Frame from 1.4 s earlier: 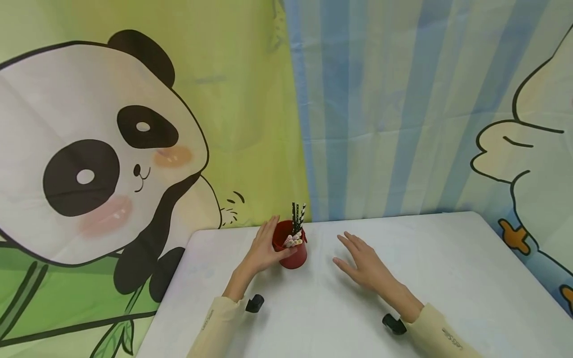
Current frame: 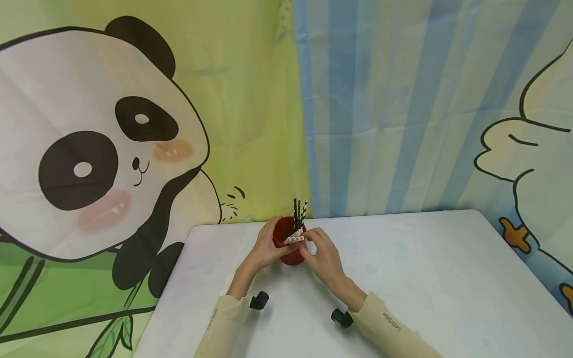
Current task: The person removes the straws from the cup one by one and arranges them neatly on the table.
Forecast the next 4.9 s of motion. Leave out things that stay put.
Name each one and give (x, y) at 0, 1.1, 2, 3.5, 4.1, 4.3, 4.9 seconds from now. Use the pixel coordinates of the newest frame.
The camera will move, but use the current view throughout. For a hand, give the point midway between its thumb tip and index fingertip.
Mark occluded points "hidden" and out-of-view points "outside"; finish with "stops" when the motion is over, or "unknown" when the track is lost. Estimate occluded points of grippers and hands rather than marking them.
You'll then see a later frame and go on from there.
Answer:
yellow paper straw: (296, 239) (299, 231) (308, 219) (337, 225) (344, 237) stops
right hand: (297, 243) (302, 233) (314, 218) (325, 226) (324, 235) stops

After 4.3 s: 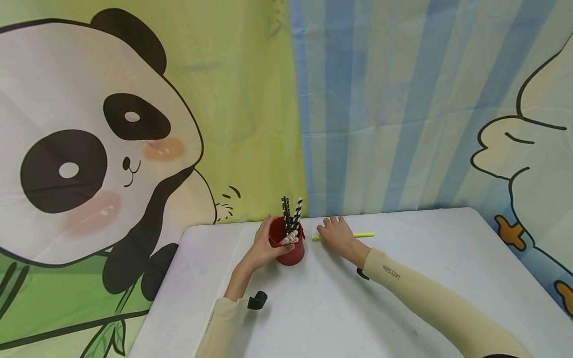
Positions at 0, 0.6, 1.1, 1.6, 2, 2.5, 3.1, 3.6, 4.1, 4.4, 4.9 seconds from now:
red and white striped straw: hidden hidden hidden hidden hidden hidden (291, 238) (291, 238) (294, 235) (298, 231) (309, 225)
right hand: (322, 235) (324, 235) (325, 236) (324, 237) (314, 238) (295, 245) (291, 245) (290, 244) (296, 238) (302, 233) (311, 225)

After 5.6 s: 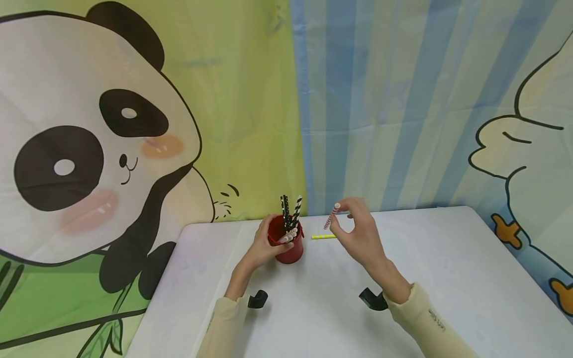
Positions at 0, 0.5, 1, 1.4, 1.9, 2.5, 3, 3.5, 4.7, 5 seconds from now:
red and white striped straw: (331, 217) (344, 233) (343, 244) stops
right hand: (332, 216) (325, 233) (322, 243) (324, 242) (324, 241) (324, 242) (319, 242) (300, 240) (289, 241) (290, 241)

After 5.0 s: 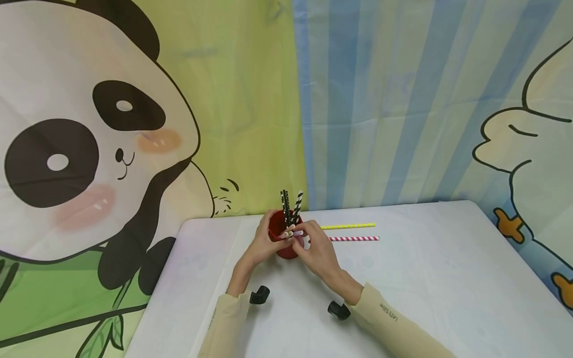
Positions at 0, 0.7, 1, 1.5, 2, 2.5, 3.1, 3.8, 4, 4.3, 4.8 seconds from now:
lavender straw: (294, 234) (297, 231) (302, 228) (312, 223) (333, 218) (339, 233) (346, 245) stops
right hand: (291, 237) (297, 233) (302, 230) (311, 223) (330, 215) (324, 234) (324, 245) stops

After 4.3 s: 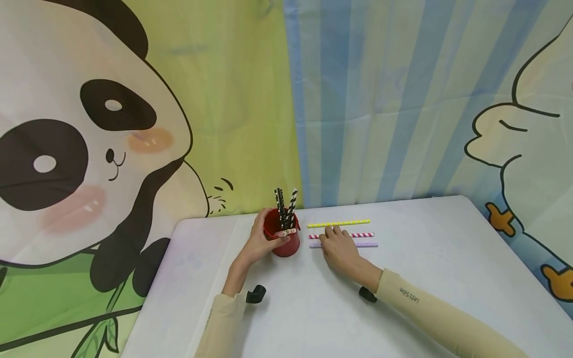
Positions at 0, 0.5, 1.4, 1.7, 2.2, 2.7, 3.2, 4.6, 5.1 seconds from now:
orange and white striped straw: hidden hidden hidden (286, 233) (287, 231) (291, 224) (301, 217) (335, 242) (343, 259)
right hand: (322, 244) (321, 244) (292, 236) (288, 235) (290, 232) (295, 223) (306, 214) (318, 245) (324, 258)

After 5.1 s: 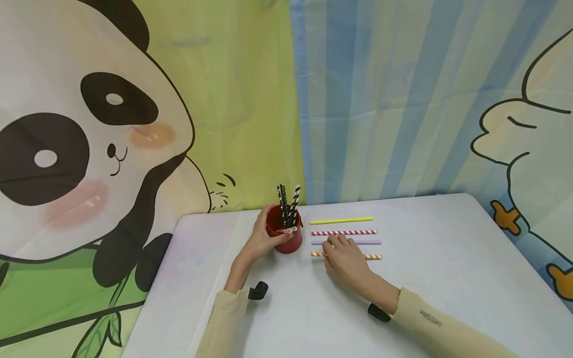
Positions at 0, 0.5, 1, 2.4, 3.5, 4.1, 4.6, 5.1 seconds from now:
dark brown and white striped straw: hidden hidden hidden hidden (287, 231) (290, 229) (297, 225) (304, 224)
right hand: (327, 256) (330, 255) (329, 254) (303, 236) (289, 234) (291, 231) (298, 227) (302, 226)

